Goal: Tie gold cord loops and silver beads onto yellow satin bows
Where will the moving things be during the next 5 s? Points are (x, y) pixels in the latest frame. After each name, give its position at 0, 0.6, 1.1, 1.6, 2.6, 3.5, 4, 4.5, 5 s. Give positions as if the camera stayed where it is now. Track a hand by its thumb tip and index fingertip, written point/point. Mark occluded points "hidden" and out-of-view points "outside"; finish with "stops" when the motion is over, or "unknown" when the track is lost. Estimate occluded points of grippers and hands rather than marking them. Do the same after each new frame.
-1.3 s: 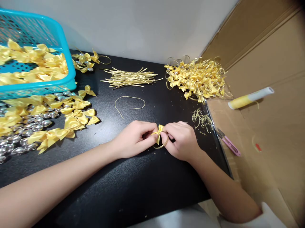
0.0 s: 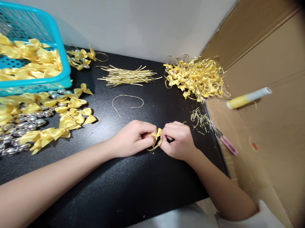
yellow satin bow with gold loop: (157, 134) (156, 129) (160, 126) (159, 126) (158, 126) (154, 124) (155, 125) (158, 125) (159, 126)
pink thread snips: (225, 141) (225, 141) (225, 141) (225, 141) (225, 141) (224, 140) (223, 141) (180, 135) (175, 132)
left hand: (155, 138)/(148, 145) (147, 126)/(141, 130) (150, 126)/(144, 136) (154, 131)/(145, 138) (157, 129)/(152, 135) (152, 127)/(144, 124) (155, 125)/(150, 127) (158, 127)/(153, 126) (158, 129)/(153, 126)
right hand: (162, 134)/(170, 145) (162, 128)/(167, 141) (166, 125)/(166, 137) (162, 129)/(162, 138) (161, 128)/(162, 138) (221, 142)/(225, 138) (220, 141)/(221, 142) (176, 137)/(180, 134) (170, 132)/(174, 131)

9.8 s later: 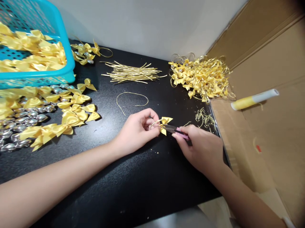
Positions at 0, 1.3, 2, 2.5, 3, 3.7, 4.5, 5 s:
yellow satin bow with gold loop: (164, 124) (164, 124) (163, 122) (164, 124) (165, 126) (182, 98) hidden hidden
pink thread snips: (178, 132) (177, 132) (231, 142) (232, 141) (235, 144) stops
left hand: (162, 129)/(157, 126) (162, 129)/(157, 125) (164, 128)/(158, 126) (163, 129)/(158, 125) (164, 129)/(159, 125) (157, 127)/(158, 116) (109, 97)/(118, 96) (109, 89)/(118, 94)
right hand: (176, 132)/(180, 132) (175, 132)/(179, 132) (227, 142)/(230, 142) (229, 139)/(230, 140) (200, 128)/(194, 128) (187, 93)/(187, 104) (138, 108)/(141, 104) (147, 114)/(150, 116)

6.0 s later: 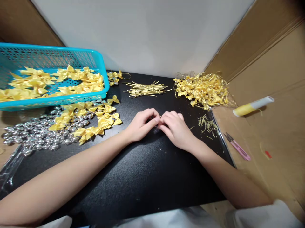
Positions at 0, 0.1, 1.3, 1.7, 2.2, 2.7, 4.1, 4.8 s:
thin gold cord: (159, 122) (160, 117) (166, 124) (165, 124) (164, 125) (165, 125) hidden hidden
left hand: (159, 118)/(157, 123) (165, 125)/(159, 132) (167, 127)/(167, 130) (166, 127)/(164, 132) (161, 127)/(161, 134) (160, 128)/(161, 136) (160, 128)/(160, 137) (162, 129)/(155, 138)
right hand: (158, 126)/(159, 129) (164, 125)/(164, 129) (168, 124)/(167, 129) (165, 128)/(166, 127) (166, 125)/(168, 128) (168, 124)/(167, 129) (164, 125)/(160, 127) (162, 127)/(163, 130)

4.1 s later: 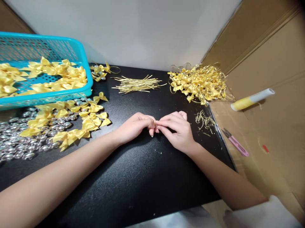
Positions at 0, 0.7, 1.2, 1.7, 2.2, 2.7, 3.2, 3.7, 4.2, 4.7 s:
thin gold cord: hidden hidden hidden (158, 126) (163, 124) (163, 122) (162, 123) (164, 125) (163, 124) (166, 124)
left hand: (153, 127)/(153, 138) (155, 128)/(149, 139) (155, 127)/(146, 137) (156, 121)/(152, 130) (160, 123)/(158, 129) (160, 124)/(158, 129) (158, 128)/(155, 135) (165, 133)/(163, 133) (164, 126)/(156, 133) (165, 127)/(162, 133)
right hand: (158, 124)/(154, 126) (156, 126)/(158, 129) (155, 127)/(157, 128) (161, 128)/(164, 131) (167, 124)/(171, 126) (165, 127)/(174, 118) (168, 122)/(172, 118) (166, 126)/(167, 121) (163, 127)/(163, 123) (165, 133)/(164, 115)

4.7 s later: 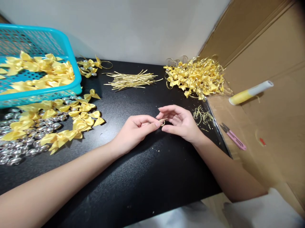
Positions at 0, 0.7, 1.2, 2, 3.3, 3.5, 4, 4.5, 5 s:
thin gold cord: (163, 122) (161, 124) (161, 122) (162, 123) (161, 124) (161, 123) (161, 123) (166, 126) (158, 146)
left hand: (162, 124)/(159, 131) (164, 127)/(160, 131) (160, 124)/(156, 130) (160, 124)/(156, 130) (160, 124)/(155, 131) (160, 124)/(155, 131) (158, 123)/(153, 129) (159, 131)/(152, 135) (168, 140)/(172, 135)
right hand: (161, 131)/(160, 112) (160, 129)/(163, 117) (163, 124)/(168, 113) (165, 124)/(166, 116) (164, 127)/(168, 113) (159, 132)/(162, 117) (166, 123)/(164, 116) (176, 124)/(175, 118) (174, 132)/(175, 130)

